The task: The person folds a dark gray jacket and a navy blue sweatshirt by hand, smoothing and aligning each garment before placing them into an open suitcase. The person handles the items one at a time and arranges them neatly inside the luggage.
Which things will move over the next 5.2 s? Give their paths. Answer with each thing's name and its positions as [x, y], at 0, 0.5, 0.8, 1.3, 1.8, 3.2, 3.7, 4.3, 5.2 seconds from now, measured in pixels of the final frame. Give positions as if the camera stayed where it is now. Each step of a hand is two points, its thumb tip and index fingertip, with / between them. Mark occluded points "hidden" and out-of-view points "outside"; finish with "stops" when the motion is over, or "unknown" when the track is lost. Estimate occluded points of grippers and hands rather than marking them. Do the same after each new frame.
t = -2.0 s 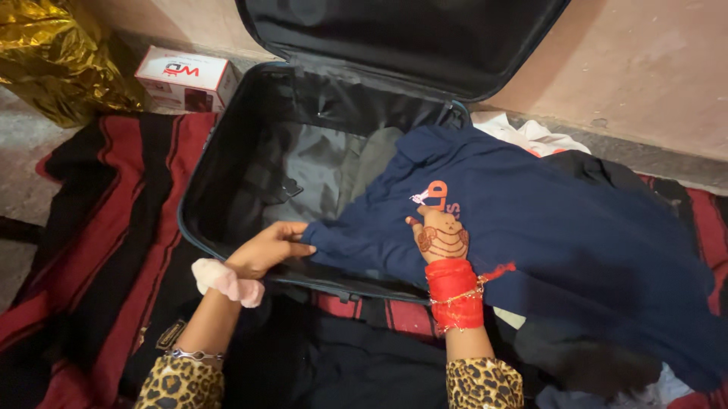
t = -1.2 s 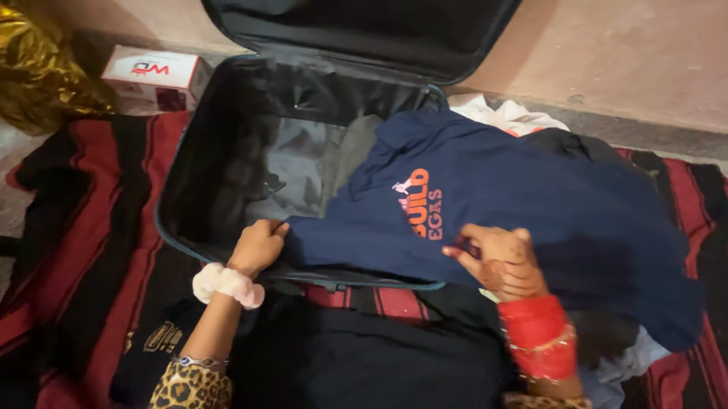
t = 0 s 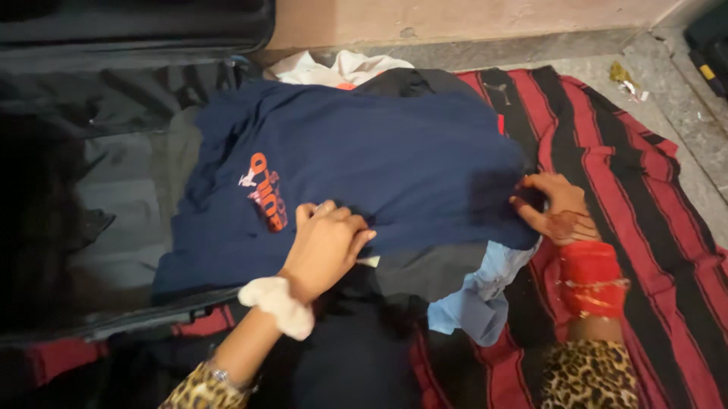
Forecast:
navy blue shirt with orange print: [358, 170] [360, 164] [368, 169] [368, 168] [353, 163] [292, 148] [311, 181] [322, 174] [319, 172]
left hand: [369, 235]/[363, 231] [256, 218]/[266, 203] [222, 287]/[235, 249] [232, 250]/[232, 245] [179, 258]/[165, 237] outside [120, 249]/[152, 216] [207, 248]/[212, 227] [191, 226]/[182, 218]
right hand: [518, 206]/[525, 190] [500, 220]/[496, 200] [499, 241]/[478, 202] [367, 281]/[346, 250] [443, 218]/[438, 201] unknown

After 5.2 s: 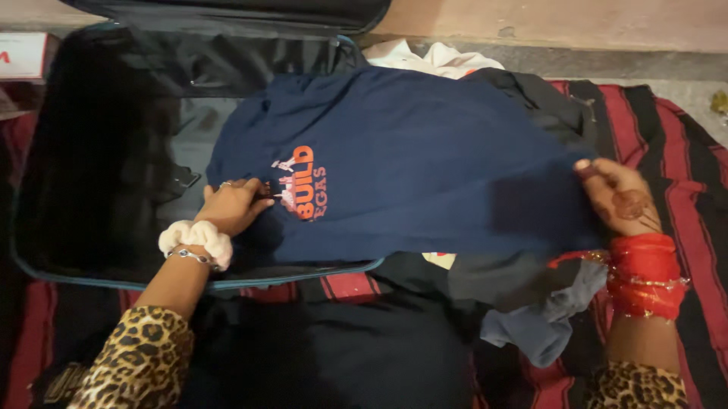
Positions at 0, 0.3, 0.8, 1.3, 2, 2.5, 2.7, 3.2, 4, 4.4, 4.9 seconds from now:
navy blue shirt with orange print: [404, 165] [407, 169] [411, 167] [406, 173] [426, 161] [413, 157] [403, 155] [403, 168] [399, 175] [396, 199] [428, 193]
left hand: [272, 201]/[263, 191] [353, 215]/[348, 205] [442, 269]/[452, 257] [280, 190]/[284, 183] [258, 203]/[268, 177] [267, 215]/[275, 197] [265, 200]/[267, 188] [256, 131]/[228, 124] [217, 97]/[218, 93] [215, 189]/[216, 188] [261, 160]/[242, 170]
right hand: [574, 178]/[591, 179] [588, 189]/[589, 182] [592, 182]/[605, 193] [547, 208]/[557, 210] [317, 74]/[313, 66] [306, 86]/[325, 77] [293, 67]/[300, 42] [396, 71]/[380, 52] [496, 105]/[499, 84] [570, 157]/[583, 139] [327, 193]/[324, 177]

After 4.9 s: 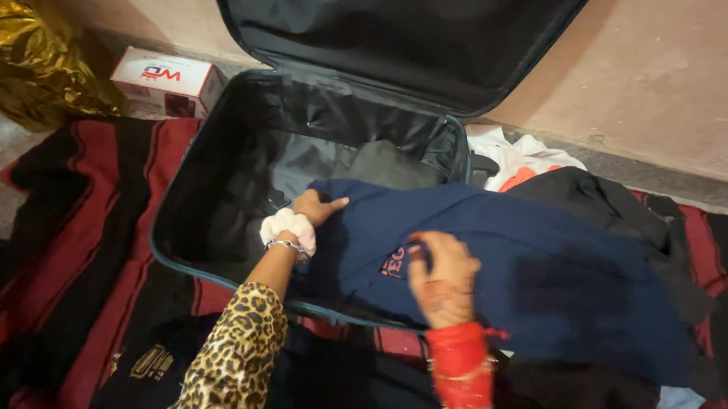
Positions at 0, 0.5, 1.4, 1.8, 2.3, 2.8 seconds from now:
navy blue shirt with orange print: [500, 273] [489, 272] [481, 263] stops
left hand: [340, 201]/[319, 205] [332, 184]/[319, 200] [310, 168]/[300, 169] [308, 161]/[301, 170] [313, 168]/[306, 156] [326, 173]/[314, 178]
right hand: [419, 253]/[420, 238] [369, 281]/[372, 261] [364, 283]/[365, 272] [362, 285]/[365, 272] [361, 285]/[364, 270] [355, 281]/[358, 273]

